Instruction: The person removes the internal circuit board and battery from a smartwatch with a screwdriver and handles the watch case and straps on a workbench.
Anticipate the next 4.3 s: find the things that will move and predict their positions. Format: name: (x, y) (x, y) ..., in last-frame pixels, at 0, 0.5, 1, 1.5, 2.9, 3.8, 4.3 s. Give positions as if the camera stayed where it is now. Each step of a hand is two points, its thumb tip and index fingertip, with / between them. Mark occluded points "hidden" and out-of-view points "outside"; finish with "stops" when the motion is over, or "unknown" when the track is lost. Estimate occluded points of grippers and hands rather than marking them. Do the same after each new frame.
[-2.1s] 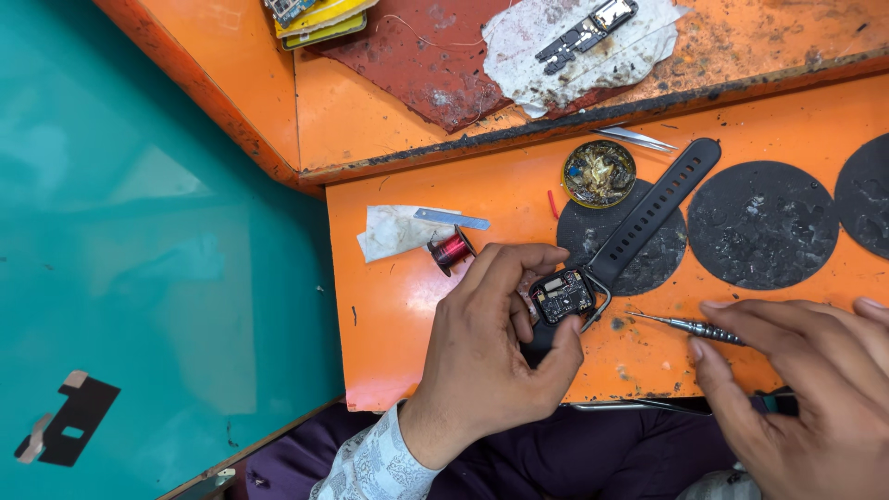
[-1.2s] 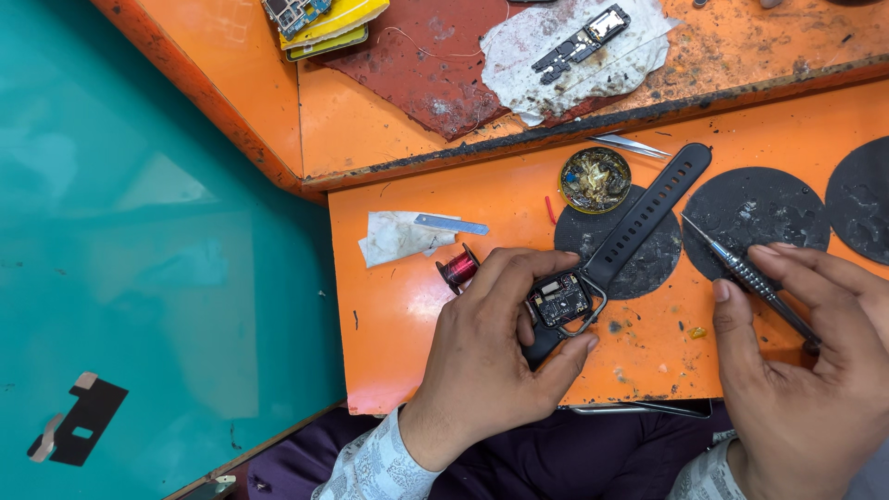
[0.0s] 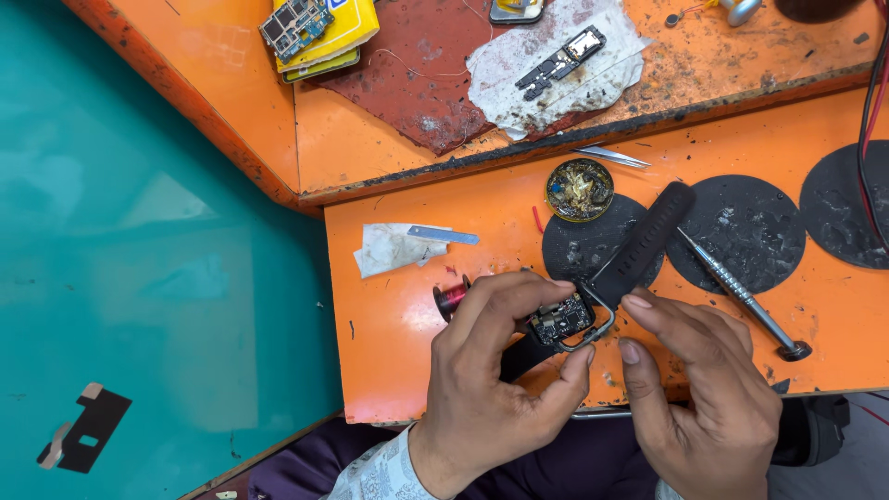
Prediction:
smartwatch circuit board module: (561, 319) (584, 323) (579, 327) (578, 322) (610, 329) (587, 330) (573, 329)
watch case frame with black straps: (594, 306) (613, 315) (611, 314) (613, 322) (635, 323) (622, 315) (601, 321)
small spool of red wire: (453, 299) (464, 317) (465, 321) (485, 309) stops
left hand: (585, 353)/(557, 289) (596, 372)/(583, 348) (598, 374)/(593, 350) (593, 375)/(590, 347) (611, 376)/(621, 337) (602, 361)/(610, 316) (578, 358)/(598, 313)
right hand: (622, 342)/(642, 307) (625, 347)/(666, 320) (617, 350)/(656, 320) (613, 350)/(641, 327) (639, 370)/(633, 354) (681, 302)/(695, 275) (433, 82)/(430, 77)

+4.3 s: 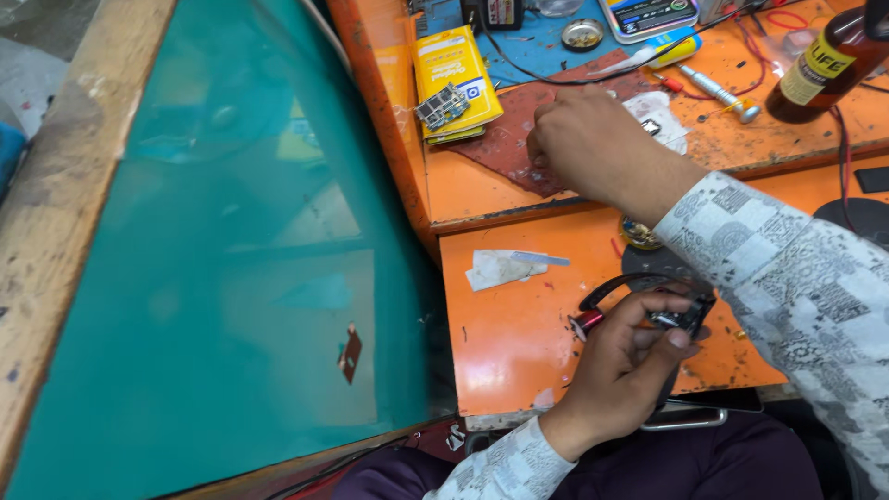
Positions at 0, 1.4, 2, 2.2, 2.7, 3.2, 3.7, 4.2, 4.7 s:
smartwatch circuit board module: (672, 318) (695, 316) (695, 315) (691, 318) (683, 316) (685, 319) (686, 318) (684, 316) (679, 310)
left hand: (682, 335)/(687, 308) (668, 328)/(671, 310) (670, 332)/(666, 311) (662, 324)/(659, 310) (660, 326)/(660, 318) (651, 322)/(650, 311) (651, 317)/(654, 309) (662, 332)/(660, 317) (673, 336)/(670, 318)
right hand: (548, 162)/(545, 159) (709, 336)/(732, 322) (694, 341)/(724, 311) (695, 341)/(727, 313) (687, 343)/(720, 316) (690, 343)/(725, 309) (688, 347)/(720, 309) (691, 336)/(714, 315) (683, 334)/(700, 321)

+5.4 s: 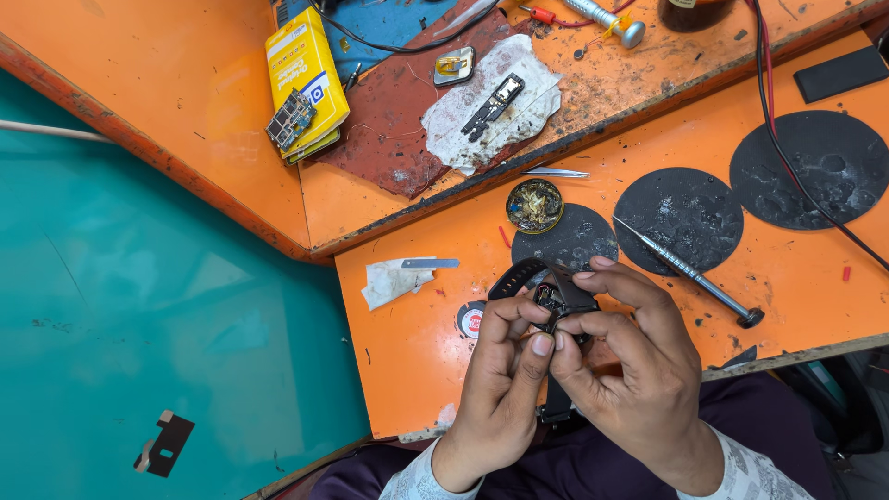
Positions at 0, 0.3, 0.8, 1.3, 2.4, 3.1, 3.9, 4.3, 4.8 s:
smartwatch circuit board module: (549, 304) (549, 305) (550, 306) (549, 307) (545, 314) (536, 313) (518, 329) (495, 312) (382, 341)
watch case frame with black straps: (574, 306) (574, 306) (576, 307) (572, 308) (564, 310) (656, 307) (575, 262) (583, 294) (590, 289)
left hand: (545, 342)/(545, 315) (547, 345)/(547, 318) (549, 345)/(549, 319) (546, 342)/(546, 316) (523, 338)/(532, 312) (525, 342)/(533, 291) (495, 393)/(508, 311) (358, 393)/(469, 274) (322, 378)/(352, 290)
right hand: (549, 336)/(570, 325) (550, 338)/(571, 327) (550, 338)/(571, 327) (554, 337)/(570, 328) (584, 323)/(591, 287) (662, 315)/(674, 285) (582, 302)/(560, 253) (596, 309)/(586, 273) (490, 378)/(480, 324)

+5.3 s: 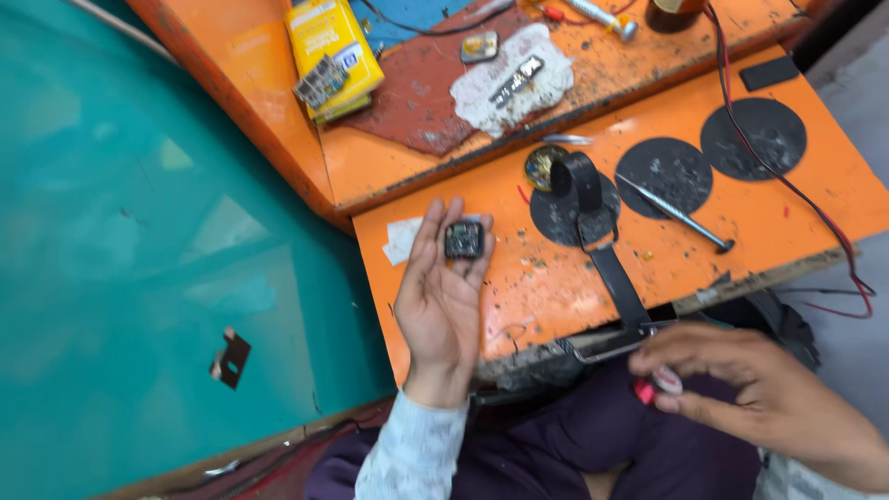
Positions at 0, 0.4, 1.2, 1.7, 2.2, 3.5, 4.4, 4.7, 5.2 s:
smartwatch circuit board module: (464, 240) (468, 225) (479, 232) (483, 238) (486, 234) (524, 314) (518, 290) stops
left hand: (426, 244)/(440, 199) (428, 241)/(448, 193) (416, 227)/(452, 185) (422, 228)/(461, 192) (429, 226)/(465, 187) (498, 330)/(529, 281) (410, 266)/(393, 224) (393, 259)/(391, 235) (410, 269)/(405, 265)
right hand: (662, 390)/(637, 350) (569, 373)/(565, 359) (554, 258)/(555, 249) (552, 246)/(553, 239) (550, 255)/(551, 249) (531, 389)/(533, 308) (502, 338)/(518, 293) (559, 371)/(570, 359) outside

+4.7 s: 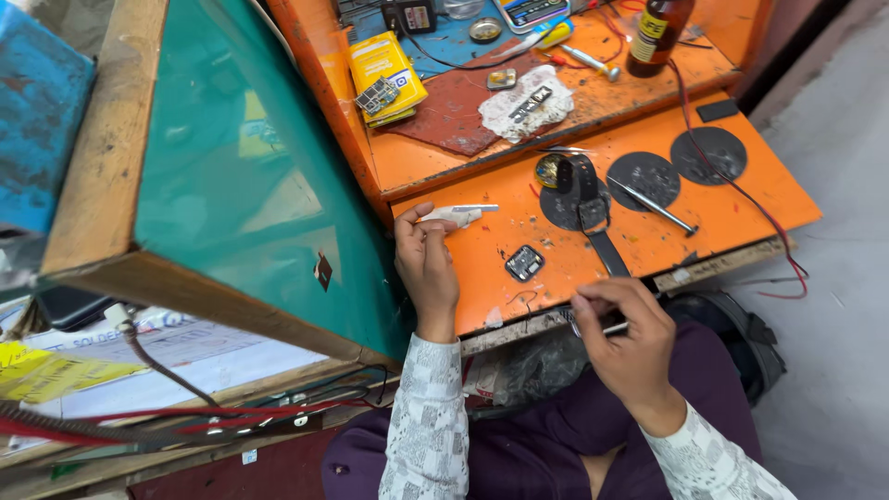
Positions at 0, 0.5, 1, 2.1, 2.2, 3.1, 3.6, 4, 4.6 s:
silver screwdriver with black cap: (651, 206) (651, 206) (651, 206) (681, 162) (689, 190) (688, 206) (639, 206) (674, 209) (630, 244)
left hand: (434, 225)/(431, 211) (445, 238)/(439, 236) (454, 232)/(454, 231) (481, 124)/(476, 131) (482, 125)/(474, 133) (478, 178)/(469, 182) (482, 126)/(478, 120) (511, 200)/(506, 187) (533, 218)/(532, 207)
right hand: (569, 296)/(578, 283) (714, 423)/(754, 413) (698, 233)/(715, 211) (674, 165)/(677, 159) (671, 171)/(678, 167) (658, 173)/(676, 169) (622, 180)/(621, 167) (649, 178)/(652, 175) (603, 215)/(599, 208)

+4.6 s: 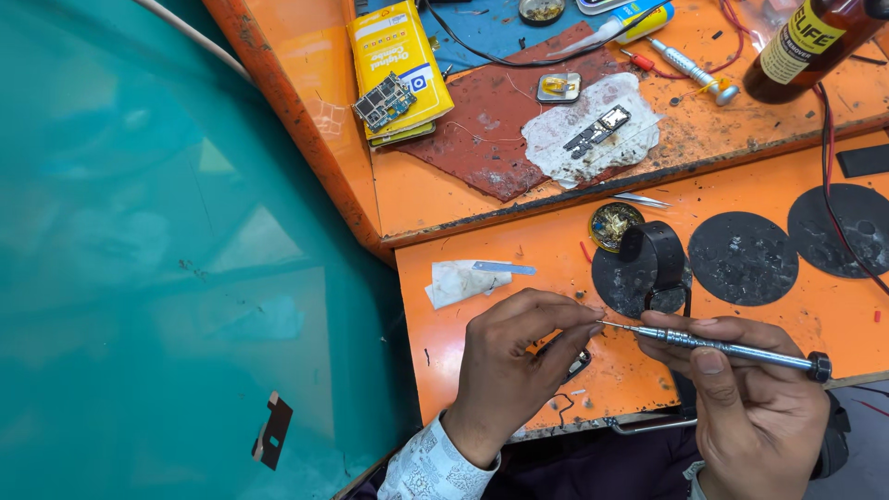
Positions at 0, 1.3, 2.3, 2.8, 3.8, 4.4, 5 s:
silver screwdriver with black cap: (718, 347) (695, 363) (608, 374) (596, 368) (550, 346) (553, 351) (561, 365)
left hand: (593, 329)/(596, 311) (598, 335)/(593, 311) (568, 404)/(522, 346) (562, 399)/(537, 371) (556, 388)/(538, 367) stops
right hand: (707, 341)/(700, 322) (655, 359)/(689, 329) (587, 379)/(640, 361) (583, 375)/(621, 349) (556, 370)/(557, 317) (557, 367)/(573, 319) (566, 372)/(573, 346)

